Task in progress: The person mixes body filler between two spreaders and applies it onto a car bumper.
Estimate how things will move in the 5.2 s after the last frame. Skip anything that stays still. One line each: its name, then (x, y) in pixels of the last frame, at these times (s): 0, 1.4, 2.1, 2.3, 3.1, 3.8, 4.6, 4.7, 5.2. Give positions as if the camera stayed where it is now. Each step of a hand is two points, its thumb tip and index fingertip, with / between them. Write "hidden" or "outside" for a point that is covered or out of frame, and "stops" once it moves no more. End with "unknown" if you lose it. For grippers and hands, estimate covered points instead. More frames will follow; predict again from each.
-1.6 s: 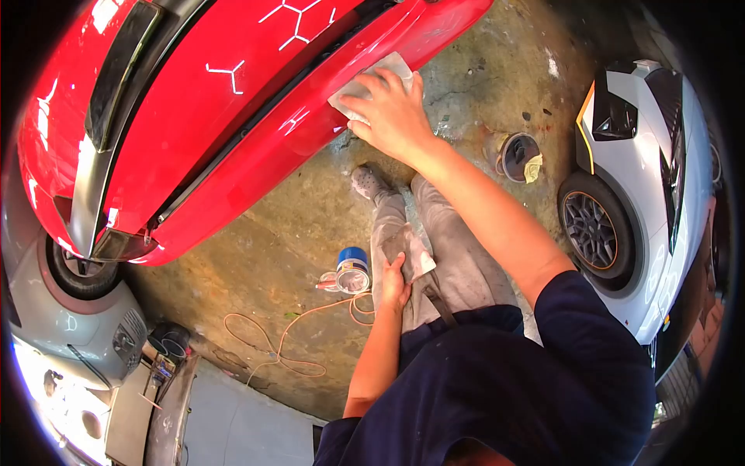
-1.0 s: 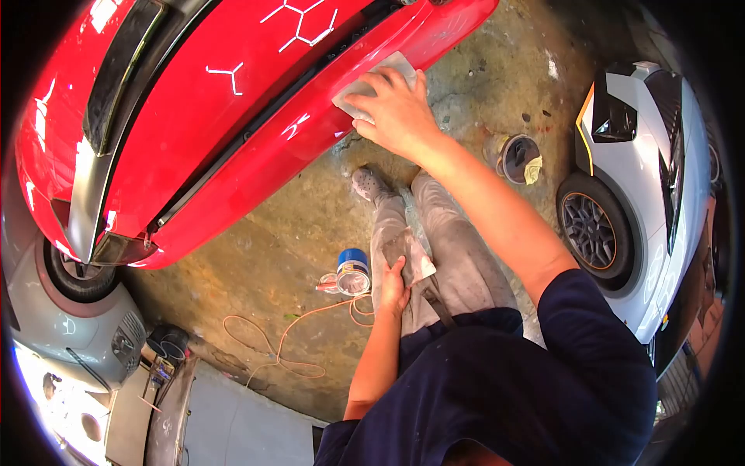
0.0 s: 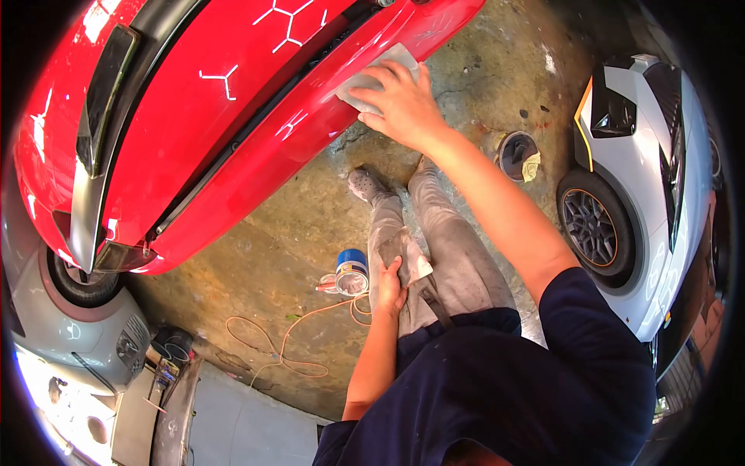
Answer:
light gray metal filler spreader: (380, 80) (388, 80) (368, 92) (363, 95) (364, 101) (369, 99) (384, 85) (386, 81) (383, 94)
right hand: (366, 116)/(355, 93) (373, 112)/(364, 88) (354, 131)/(345, 108) (349, 133)/(339, 110) (352, 139)/(339, 116) (359, 137)/(346, 113) (374, 119)/(363, 96) (375, 115)/(363, 92) (372, 128)/(361, 104)

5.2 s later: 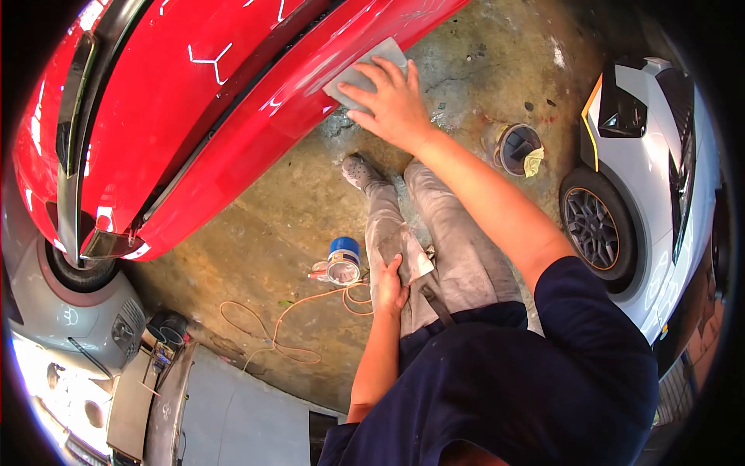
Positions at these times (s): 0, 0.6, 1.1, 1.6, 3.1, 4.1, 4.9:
light gray metal filler spreader: (368, 77) (356, 99) (468, 207) (522, 162) (399, 47) (422, 33) (441, 25)
dark metal spreader with filler blob: (404, 253) (395, 248) (407, 166) (419, 153) (405, 254) stops
left hand: (399, 254)/(395, 247) (385, 247)/(380, 238) (410, 172)/(399, 156) (432, 173)/(407, 157) (400, 255)/(394, 248) stops
right hand: (355, 113)/(342, 88) (342, 134)/(331, 109) (497, 263)/(472, 212) (517, 212)/(506, 171) (386, 81)/(373, 59) (405, 62)/(398, 38) (424, 50)/(420, 23)

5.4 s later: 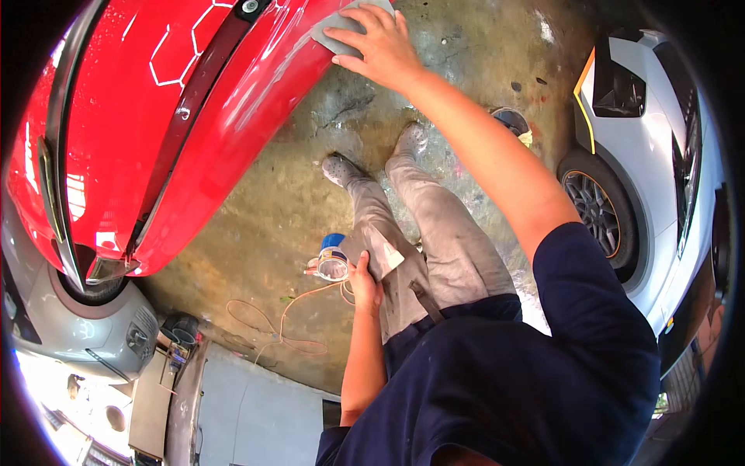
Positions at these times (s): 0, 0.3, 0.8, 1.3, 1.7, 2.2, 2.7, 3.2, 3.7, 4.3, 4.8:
light gray metal filler spreader: (355, 28) (354, 32) (395, 115) (384, 146) (345, 39) (354, 36) (363, 22) (369, 21) (379, 19) (469, 96) (515, 94)
dark metal spreader with filler blob: (371, 248) (343, 218) (290, 149) (267, 179) (310, 217) (314, 221) (322, 217) (327, 211) (330, 194) (380, 85) (391, 77)
left hand: (366, 253)/(359, 242) (334, 224)/(325, 211) (284, 159)/(266, 149) (269, 187)/(242, 174) (307, 226)/(290, 217) (310, 231)/(297, 222) (318, 226)/(305, 217) (322, 220)/(310, 210) (323, 203)/(308, 193) (370, 85)/(357, 74) (399, 93)/(365, 81)
right hand: (339, 59)/(328, 34) (339, 64)/(328, 40) (390, 160)/(372, 125) (386, 191)/(365, 167) (337, 76)/(318, 52) (347, 70)/(328, 47) (354, 56)/(341, 31) (357, 49)/(347, 20) (367, 50)/(357, 21) (487, 141)/(453, 81) (511, 151)/(499, 102)

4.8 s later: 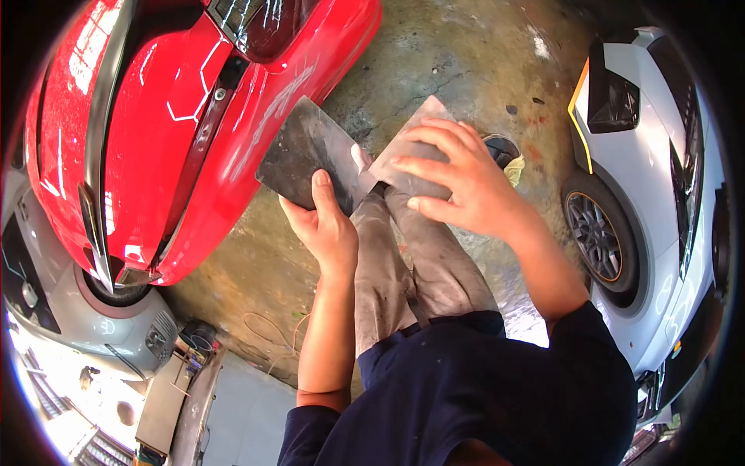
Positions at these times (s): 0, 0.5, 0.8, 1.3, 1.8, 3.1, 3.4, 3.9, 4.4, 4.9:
light gray metal filler spreader: (419, 151) (367, 94) (345, 63) (347, 60) (343, 63) (345, 77) (329, 65) (327, 58) (330, 60) (337, 79)
dark metal spreader with filler blob: (314, 157) (309, 192) (346, 236) (352, 246) stops
left hand: (317, 171)/(299, 161) (301, 202)/(291, 193) (338, 235)/(334, 227) (345, 246)/(343, 238) (348, 246)/(345, 238) (344, 244)/(343, 236) stops
right hand: (419, 202)/(400, 163) (361, 132)/(348, 105) (338, 94)/(324, 75) (342, 90)/(325, 71) (338, 95)/(322, 76) (339, 111)/(324, 93) (322, 99)/(305, 79) (322, 91)/(307, 71) (324, 91)/(312, 66) (324, 110)/(316, 87)

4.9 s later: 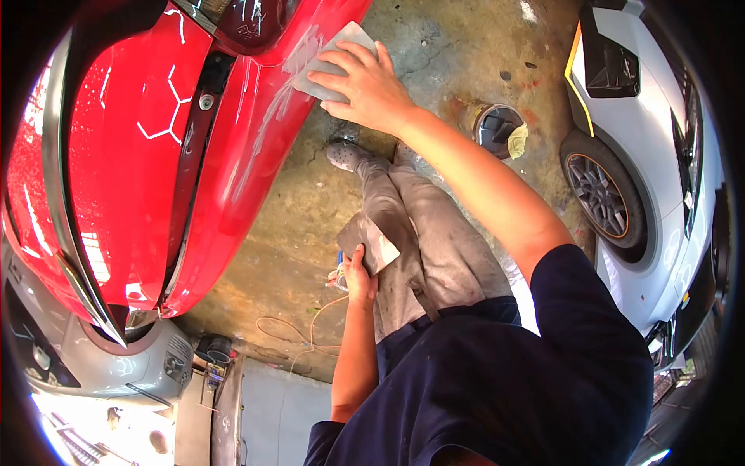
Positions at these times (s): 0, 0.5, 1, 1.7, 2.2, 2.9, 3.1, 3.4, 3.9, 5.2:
light gray metal filler spreader: (338, 66) (327, 73) (314, 76) (360, 35) (326, 72) (346, 183) (459, 208) (565, 278) (489, 378) (455, 424)
dark metal spreader with filler blob: (368, 242) (367, 243) (366, 241) (366, 240) (366, 238) (360, 244) (351, 278) (372, 334) (390, 432) outside
left hand: (361, 246)/(356, 237) (359, 245)/(354, 235) (359, 243)/(355, 233) (360, 243)/(355, 233) (360, 241)/(355, 231) (352, 250)/(345, 236) (343, 290)/(332, 270) (361, 354)/(348, 326) (381, 443)/(373, 425) outside
right hand: (326, 104)/(313, 79) (316, 116)/(302, 88) (300, 120)/(287, 94) (324, 57)/(335, 26) (311, 92)/(319, 59) (359, 199)/(342, 175) (505, 180)/(448, 183) (573, 300)/(559, 263) (504, 376)/(473, 393) (462, 427)/(462, 424)

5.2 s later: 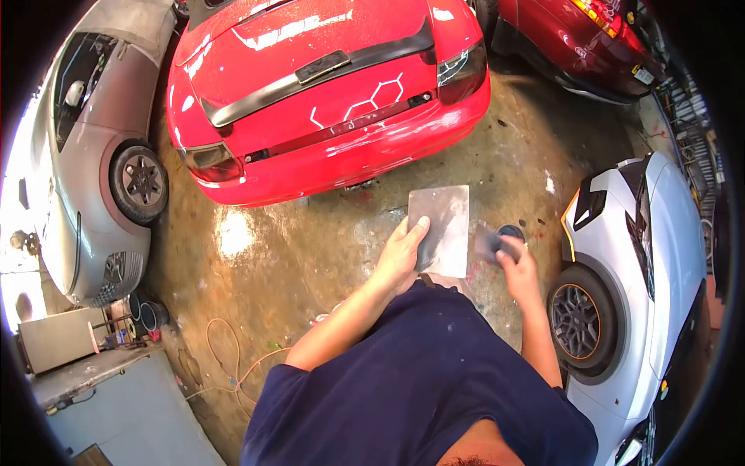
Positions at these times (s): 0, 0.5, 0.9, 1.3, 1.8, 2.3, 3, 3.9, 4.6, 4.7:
light gray metal filler spreader: (494, 246) (494, 281) (490, 271) (472, 268) (485, 190) (474, 190) (435, 207) (410, 209) (379, 210) (378, 215)
dark metal spreader with filler blob: (439, 230) (452, 246) (443, 232) (443, 221) (419, 165) (396, 148) (430, 174) (368, 162) (357, 193) (357, 195)
left hand: (429, 222)/(434, 212) (453, 247)/(450, 228) (435, 233)/(436, 224) (436, 220)/(430, 209) (420, 167)/(409, 152) (399, 147)/(391, 135) (432, 174)/(430, 164) (352, 167)/(359, 156) (322, 231)/(319, 228) (316, 260)/(309, 260)
right hand: (498, 258)/(501, 237) (499, 269)/(497, 253) (484, 280)/(492, 262) (479, 281)/(477, 253) (491, 196)/(482, 188) (470, 196)/(466, 191) (440, 209)/(436, 205) (411, 211)/(400, 205) (382, 215)/(370, 202) (381, 217)/(368, 206)

